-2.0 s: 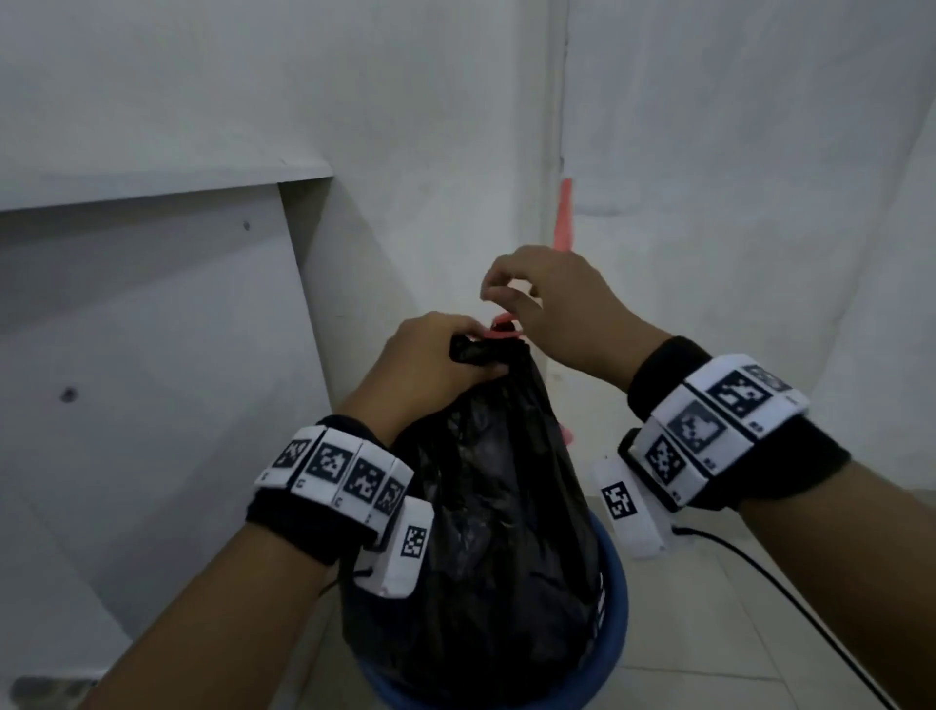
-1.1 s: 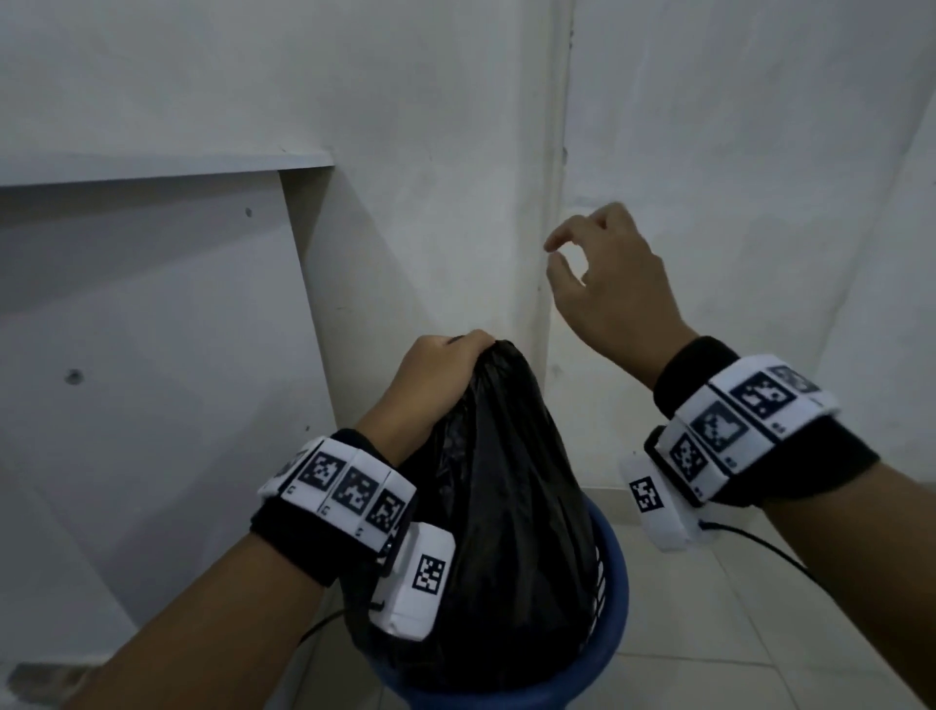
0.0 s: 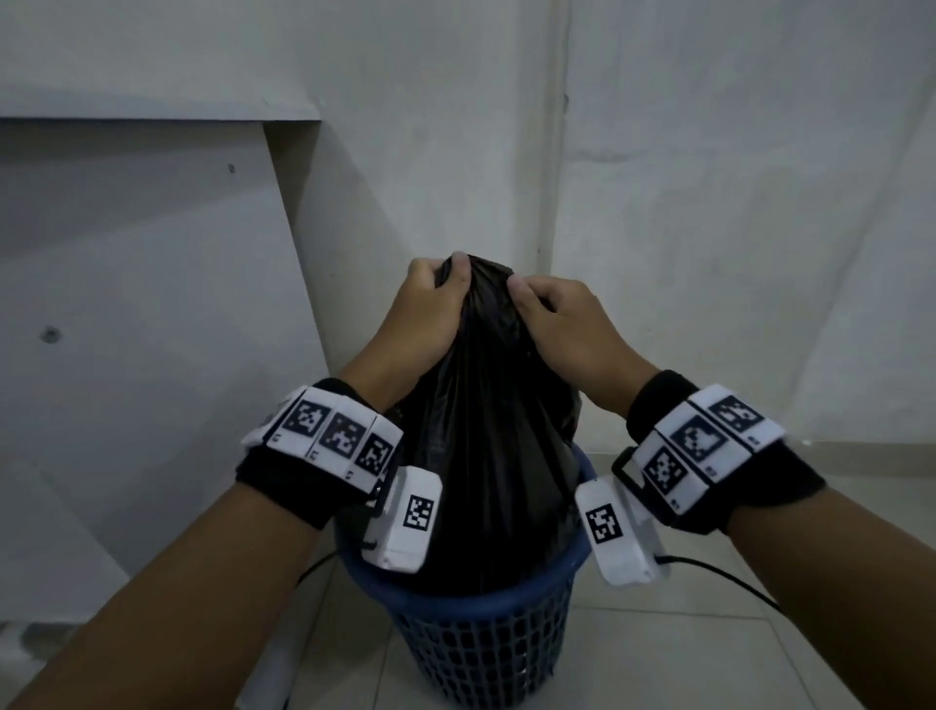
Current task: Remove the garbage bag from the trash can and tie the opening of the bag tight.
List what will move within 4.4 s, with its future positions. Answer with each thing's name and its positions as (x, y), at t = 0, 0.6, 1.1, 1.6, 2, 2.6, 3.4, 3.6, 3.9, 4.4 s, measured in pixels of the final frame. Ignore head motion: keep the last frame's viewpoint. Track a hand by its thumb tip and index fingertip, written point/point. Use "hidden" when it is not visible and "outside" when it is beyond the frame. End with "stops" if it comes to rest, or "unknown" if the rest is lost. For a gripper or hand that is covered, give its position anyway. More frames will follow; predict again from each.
filled black garbage bag with red drawstring: (483, 439) (461, 446) (473, 454) (504, 487) (480, 517) (486, 532) (497, 534) (499, 535) (499, 541) (496, 534)
left hand: (468, 242)/(468, 265) (352, 268)/(378, 268) (387, 294)/(407, 283) (487, 337)/(493, 384) (458, 420)/(471, 419) (476, 456)/(474, 449) (474, 459)/(484, 492) (486, 452)/(500, 475) (499, 446)/(502, 430) (527, 490)/(518, 508)
right hand: (510, 276)/(513, 319) (533, 281)/(515, 298) (520, 285)/(524, 317) (504, 338)/(495, 329) (505, 366)/(530, 408) (529, 459)/(507, 459) (523, 460)/(524, 458) (517, 452)/(510, 466) (520, 450)/(512, 482) (520, 479)/(523, 467)

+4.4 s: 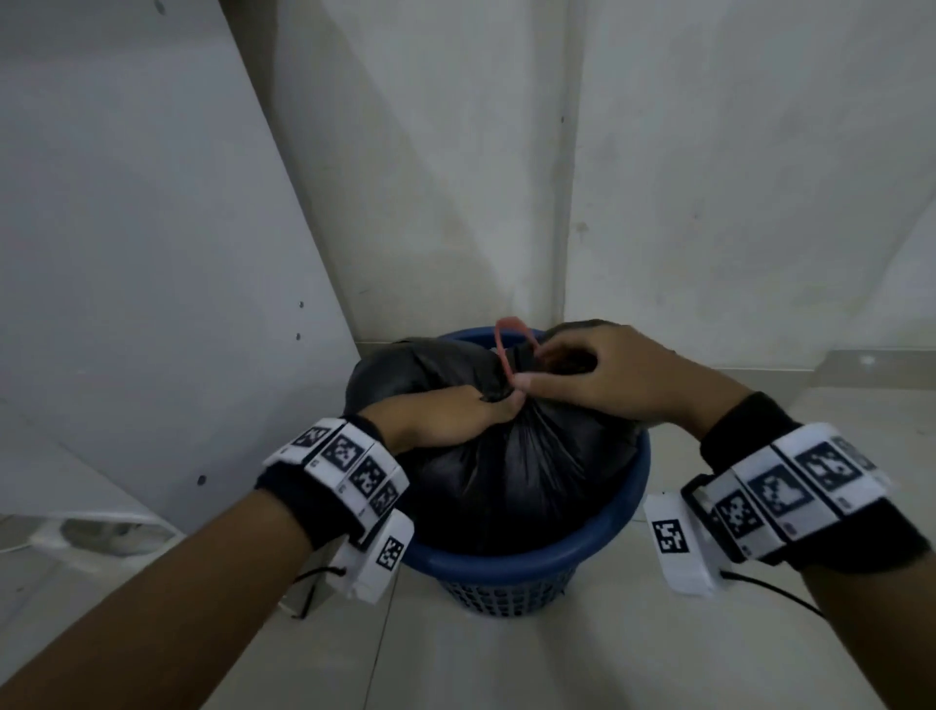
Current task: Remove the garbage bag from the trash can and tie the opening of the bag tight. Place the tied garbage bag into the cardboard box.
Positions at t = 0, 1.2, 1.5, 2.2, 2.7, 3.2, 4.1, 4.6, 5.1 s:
filled black garbage bag with red drawstring: (497, 442) (504, 437) (486, 432) (488, 401) (502, 400) (491, 337) outside hidden hidden
left hand: (534, 396)/(526, 416) (546, 473)/(525, 390) (551, 458)/(543, 350) (497, 368)/(491, 375) (535, 376)/(502, 377) (522, 270)/(483, 250) outside unknown
right hand: (521, 381)/(529, 370) (577, 361)/(582, 382) (532, 400)/(520, 391) (663, 338)/(637, 347) (614, 391)/(604, 402) (607, 393)/(596, 403) (685, 479)/(682, 502) unknown

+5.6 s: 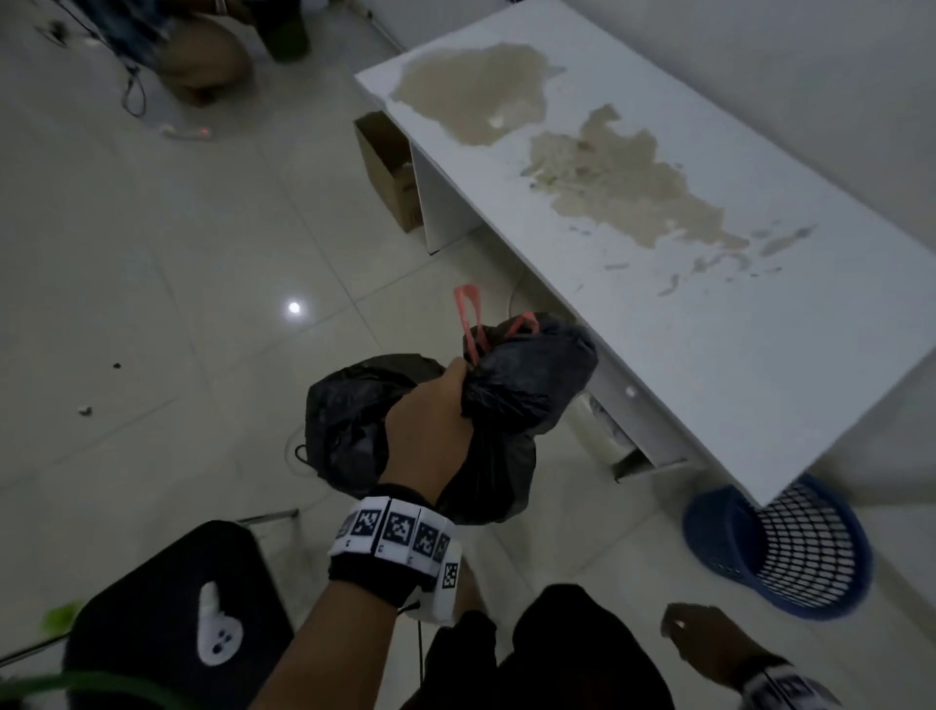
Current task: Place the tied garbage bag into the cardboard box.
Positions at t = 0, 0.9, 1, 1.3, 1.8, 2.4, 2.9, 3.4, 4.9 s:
filled black garbage bag with red drawstring: (461, 417) (440, 234) (432, 228) (391, 209) (292, 160) (290, 116) (339, 68) (399, 66) (414, 152)
left hand: (456, 404)/(464, 385) (424, 199)/(430, 176) (413, 185)/(418, 170) (365, 160)/(367, 164) (274, 124)/(283, 126) (272, 79)/(279, 80) (328, 27)/(329, 31) (392, 30)/(391, 35) (399, 128)/(410, 120)
right hand: (672, 627)/(666, 645) (585, 374)/(589, 390) (568, 361)/(575, 381) (528, 323)/(523, 333) (410, 238)/(405, 246) (352, 166)/(347, 168) (327, 126)/(323, 135) (338, 120)/(331, 116) (406, 139)/(421, 147)

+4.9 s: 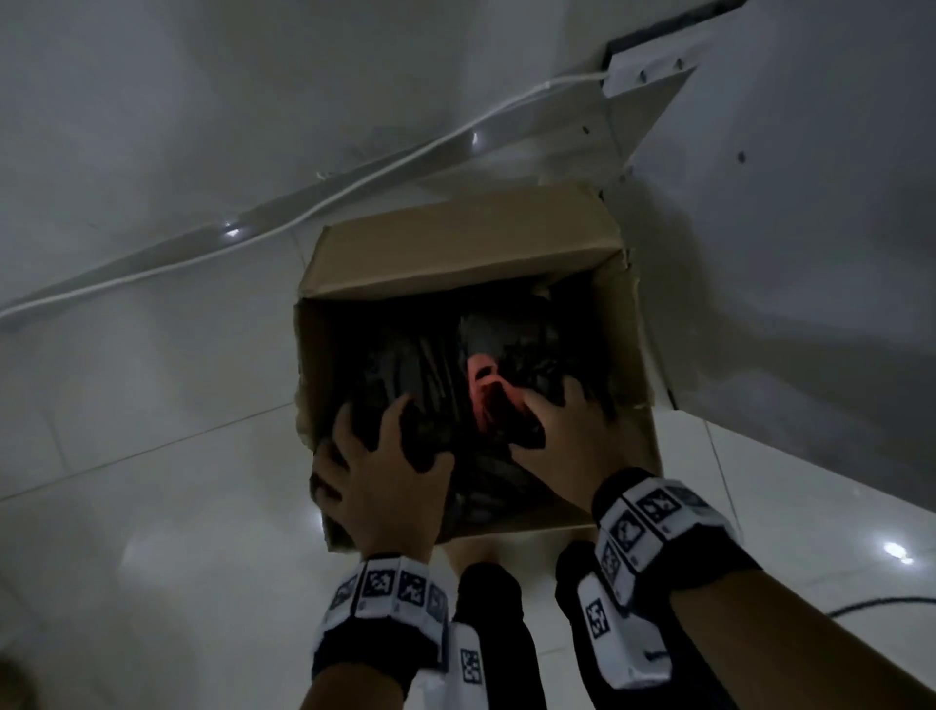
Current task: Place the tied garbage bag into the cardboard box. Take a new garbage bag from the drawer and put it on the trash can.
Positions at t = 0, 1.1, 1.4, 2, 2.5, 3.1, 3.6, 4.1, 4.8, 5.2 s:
filled black garbage bag with red drawstring: (461, 403) (495, 360) (512, 375) (512, 375) (512, 375) hidden hidden hidden hidden hidden
left hand: (446, 460)/(404, 409) (487, 479)/(467, 452) outside unknown
right hand: (510, 447)/(517, 393) (626, 425)/(616, 376) outside/(846, 647) unknown

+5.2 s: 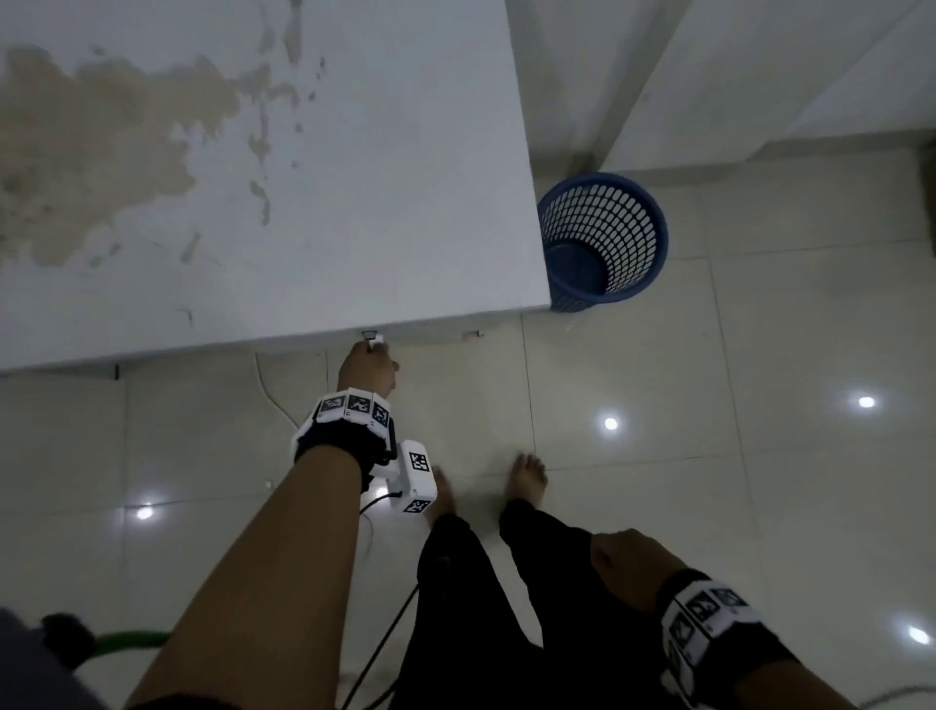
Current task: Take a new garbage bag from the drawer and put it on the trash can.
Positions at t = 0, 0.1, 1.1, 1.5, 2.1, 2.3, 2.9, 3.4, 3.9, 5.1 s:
white desk drawer: (373, 331) (369, 344) hidden hidden (395, 385) (386, 387) (361, 337) (370, 327) (370, 327) hidden
new empty black garbage bag: hidden (369, 335) (375, 375) (366, 379) (370, 385) (410, 392) (506, 345) (536, 346) (669, 365) (680, 181)
left hand: (375, 341)/(385, 349) (386, 371)/(391, 380) unknown
right hand: (594, 548)/(600, 555) (593, 556)/(597, 563) (401, 371)/(442, 351) (388, 367)/(397, 356) (373, 387)/(382, 370) (421, 393)/(420, 371) (528, 346)/(522, 312) (559, 345)/(552, 321) (706, 362)/(687, 334) (704, 170)/(691, 175)

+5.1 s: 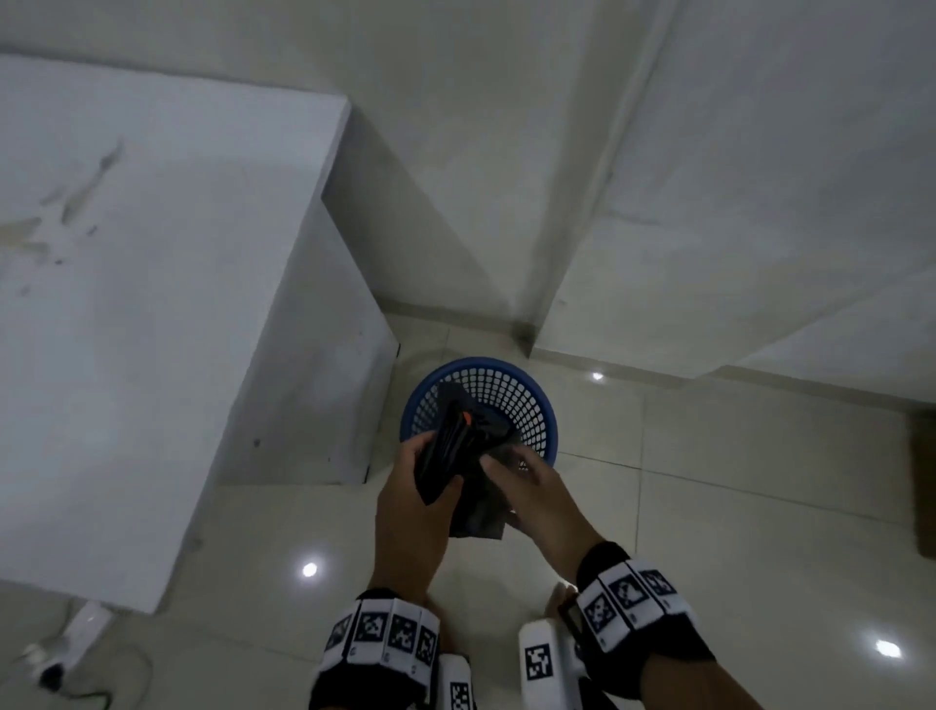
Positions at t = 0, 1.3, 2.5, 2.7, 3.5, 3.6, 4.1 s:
new empty black garbage bag: (468, 457) (461, 446) (470, 448) (469, 444) (471, 435) (474, 434) (470, 420)
left hand: (461, 476)/(440, 434) (460, 418)/(456, 421) (478, 443)/(468, 417) (458, 420)/(456, 410) (442, 473)/(434, 393) (453, 464)/(439, 398) (439, 442)/(400, 379)
right hand: (483, 461)/(485, 452) (452, 433)/(478, 422) (471, 416)/(481, 392) (480, 411)/(493, 412) (519, 430)/(494, 374) (526, 422)/(499, 375) (538, 393)/(532, 380)

